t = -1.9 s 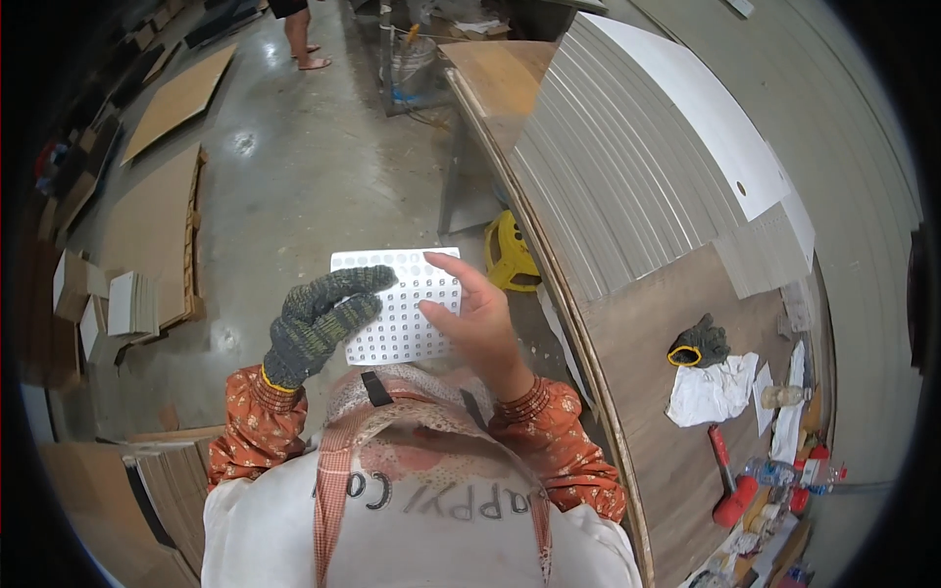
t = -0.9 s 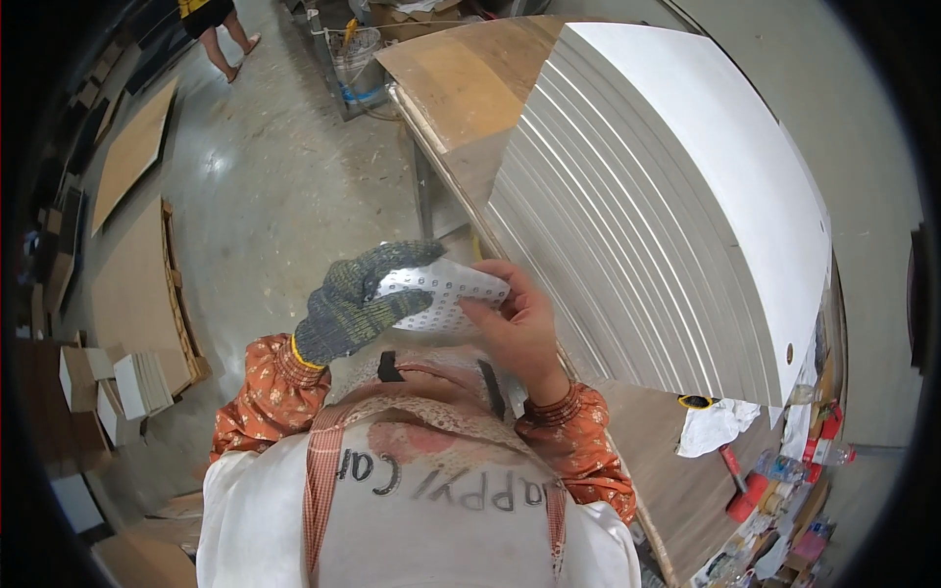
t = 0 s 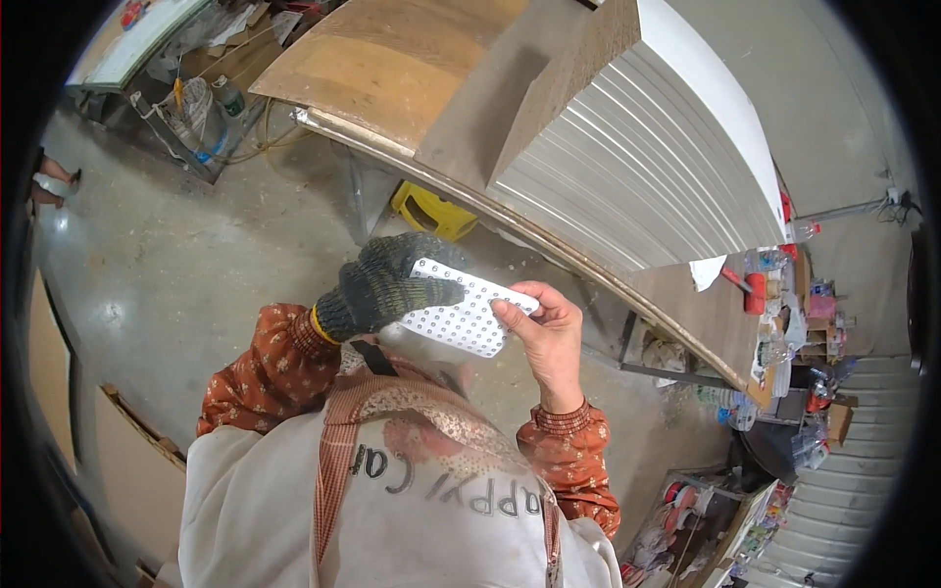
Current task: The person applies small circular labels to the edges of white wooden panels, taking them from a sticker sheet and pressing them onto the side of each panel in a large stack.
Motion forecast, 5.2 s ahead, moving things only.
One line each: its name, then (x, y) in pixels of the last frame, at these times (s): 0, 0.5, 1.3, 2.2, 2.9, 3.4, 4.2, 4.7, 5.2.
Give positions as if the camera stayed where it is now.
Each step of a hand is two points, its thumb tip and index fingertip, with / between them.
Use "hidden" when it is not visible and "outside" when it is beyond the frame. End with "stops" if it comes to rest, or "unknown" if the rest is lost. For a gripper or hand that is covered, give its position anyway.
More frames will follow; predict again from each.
white sticker sheet: (465, 309) (389, 304) (345, 283) (315, 284) (399, 274) (439, 282) (446, 267) (446, 279) (437, 286)
left hand: (447, 293)/(454, 261) (369, 298)/(365, 270) (327, 278)/(324, 254) (295, 279)/(291, 255) (381, 263)/(382, 235) (422, 265)/(428, 215) (422, 255)/(430, 216) (430, 261)/(435, 208) (422, 262)/(435, 227)
right hand: (501, 300)/(503, 287) (534, 188)/(554, 145) (513, 207)/(523, 193) (493, 182)/(489, 193) (428, 282)/(430, 243) (479, 273)/(485, 252) (493, 267)/(512, 230) (490, 266)/(515, 221) (478, 279)/(485, 248)

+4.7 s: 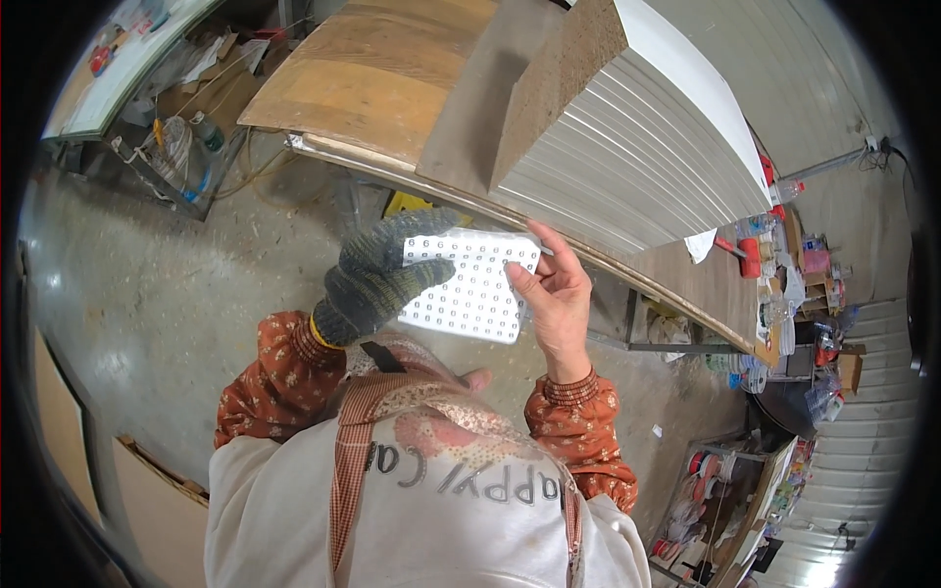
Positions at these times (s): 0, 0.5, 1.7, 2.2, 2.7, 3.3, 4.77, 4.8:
white sticker sheet: (466, 287) (458, 295) (463, 314) (464, 316) (453, 315) (445, 317) (449, 325) (449, 326)
left hand: (448, 272)/(445, 220) (442, 274)/(448, 238) (441, 289)/(445, 263) (428, 292)/(446, 277) (419, 278)/(430, 266) (430, 282)/(438, 270) stops
right hand: (506, 269)/(522, 223) (496, 282)/(499, 253) (505, 292)/(506, 287) (513, 299)/(515, 291) (505, 297)/(505, 283) (497, 290)/(493, 287) (520, 305)/(523, 298) (522, 305)/(526, 298)

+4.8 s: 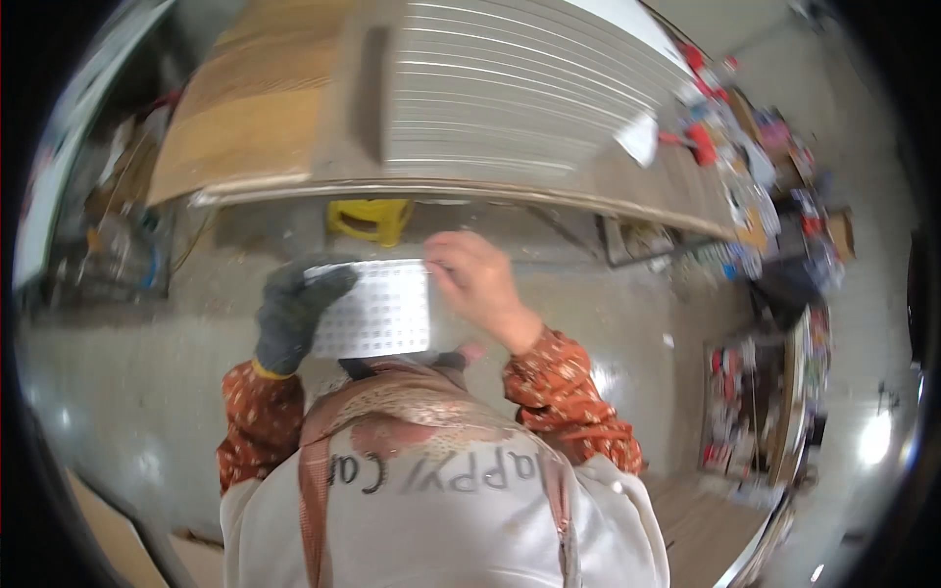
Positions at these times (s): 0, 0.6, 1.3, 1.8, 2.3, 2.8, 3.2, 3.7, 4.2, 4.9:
white sticker sheet: (369, 307) (381, 316) (445, 346) (403, 394) (472, 362) (456, 391) (450, 413) (475, 410) (454, 367) (456, 382)
small round sticker: hidden hidden (549, 247) (527, 232) (586, 251) (551, 199) (506, 185) (505, 168) (497, 171) (494, 171)
left hand: (344, 278)/(349, 266) (330, 281)/(330, 263) (407, 331)/(405, 318) (368, 388)/(360, 378) (448, 346)/(434, 334) (431, 378)/(422, 365) (421, 410)/(418, 402) (454, 396)/(454, 391) (435, 356)/(435, 351) (441, 371)/(440, 367)
right hand: (432, 263)/(431, 256) (456, 277)/(458, 272) (539, 247)/(539, 241) (516, 233)/(509, 233) (571, 251)/(567, 249) (537, 195)/(538, 195) (503, 178)/(503, 174) (512, 162)/(517, 161) stops

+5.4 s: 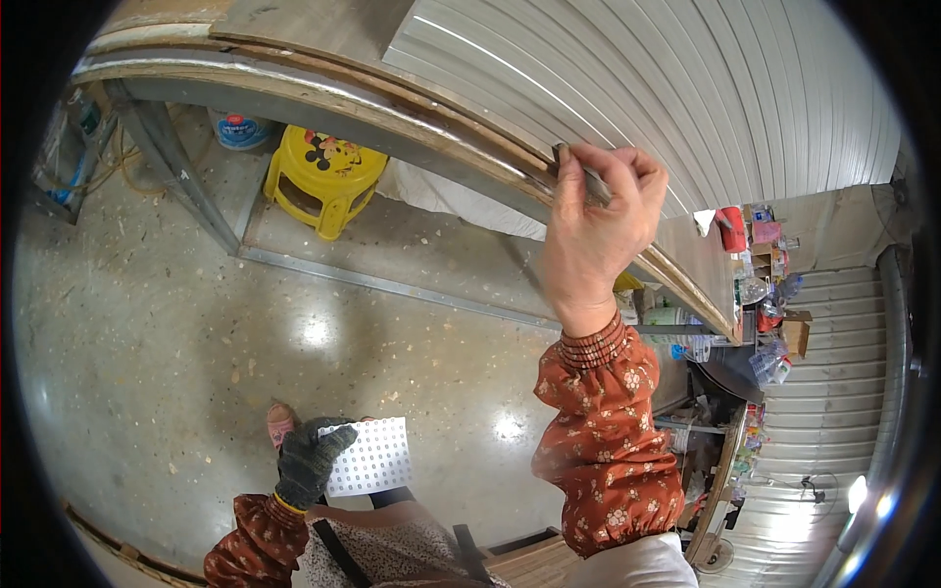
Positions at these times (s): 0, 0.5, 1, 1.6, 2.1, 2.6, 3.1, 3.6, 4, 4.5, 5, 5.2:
white sticker sheet: (363, 456) (407, 391) (470, 357) (459, 360) (442, 359) (439, 351) (399, 364) (381, 364) (385, 363) stops
small round sticker: hidden hidden hidden hidden hidden (506, 282) (575, 160) (571, 152) stops
left hand: (346, 437)/(348, 429) (386, 363)/(386, 346) (455, 325)/(450, 302) (441, 327)/(438, 302) (420, 326)/(420, 301) (407, 312)/(410, 289) (366, 338)/(366, 314) (347, 335)/(349, 317) stops
right hand: (568, 152)/(591, 159) (580, 220)/(585, 214) (532, 301)/(530, 288) (526, 304)/(528, 290) (514, 299)/(518, 289) (514, 293)/(519, 284) (582, 171)/(594, 166) (582, 165)/(592, 153) (586, 162)/(598, 150) (582, 165)/(594, 153) (582, 162)/(593, 150) (588, 160)/(607, 156)

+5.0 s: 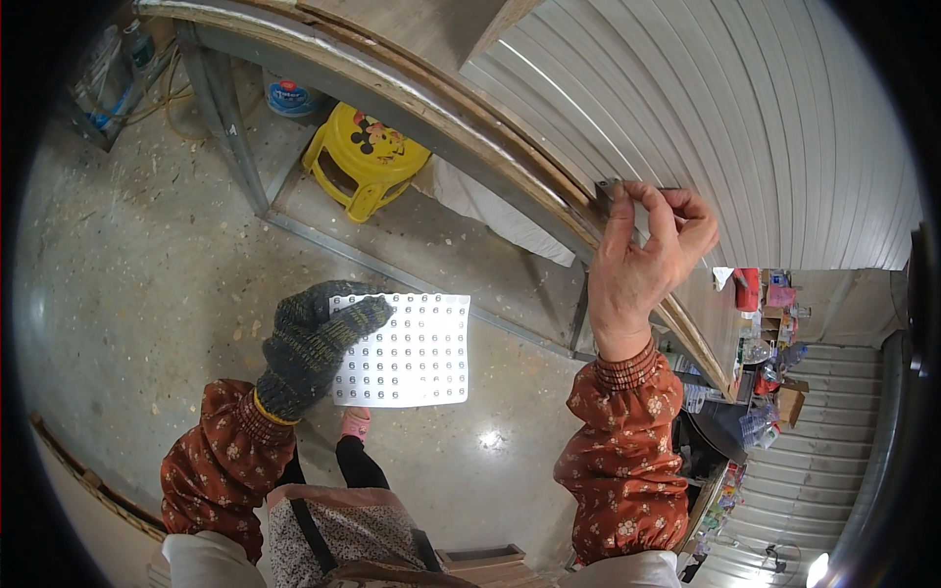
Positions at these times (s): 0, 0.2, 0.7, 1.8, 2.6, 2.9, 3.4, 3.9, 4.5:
white sticker sheet: (400, 350) (402, 350) (418, 344) (345, 354) (285, 341) (266, 293) (274, 301) (282, 313) (299, 325)
left hand: (375, 317)/(379, 299) (374, 317)/(379, 299) (386, 305)/(398, 288) (311, 314)/(319, 302) (246, 298)/(254, 288) (226, 244)/(233, 226) (233, 250)/(244, 239) (243, 271)/(250, 259) (257, 282)/(265, 272)
right hand: (620, 196)/(633, 187) (626, 195)/(644, 195) (636, 205)/(650, 197) (596, 197)/(607, 187) (593, 200)/(609, 196) (596, 203)/(613, 201) stops

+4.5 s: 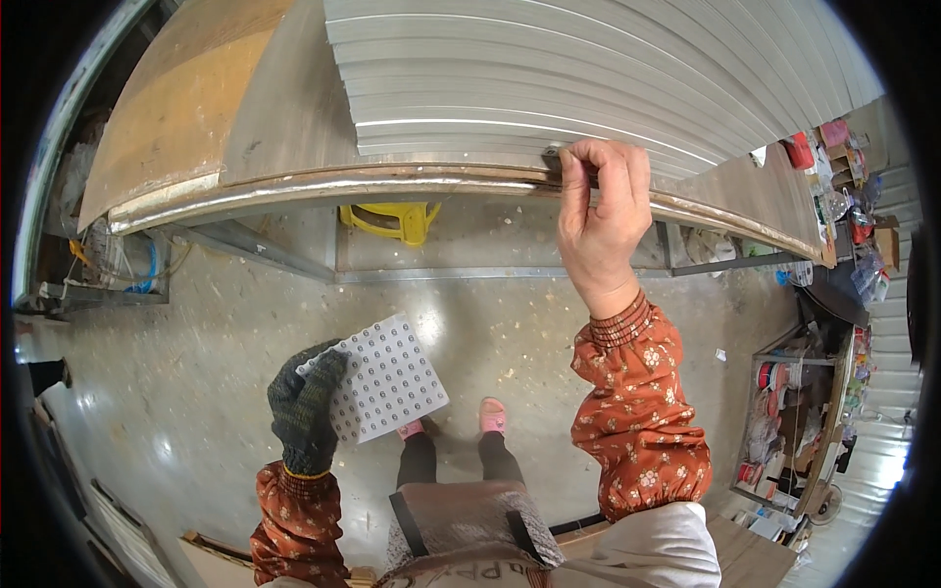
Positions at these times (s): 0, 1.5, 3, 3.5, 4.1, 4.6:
white sticker sheet: (376, 378) (388, 389) (383, 384) (386, 407) (382, 414) (356, 382)
left hand: (329, 363)/(333, 351) (347, 373)/(350, 362) (337, 365)/(338, 343) (353, 390)/(350, 359) (342, 385)/(348, 357) (322, 356)/(339, 321)
right hand: (567, 160)/(571, 152) (572, 153)/(577, 146) (546, 167)/(558, 175) (439, 339)/(428, 324) (443, 341)/(437, 331) (429, 317)/(429, 309)

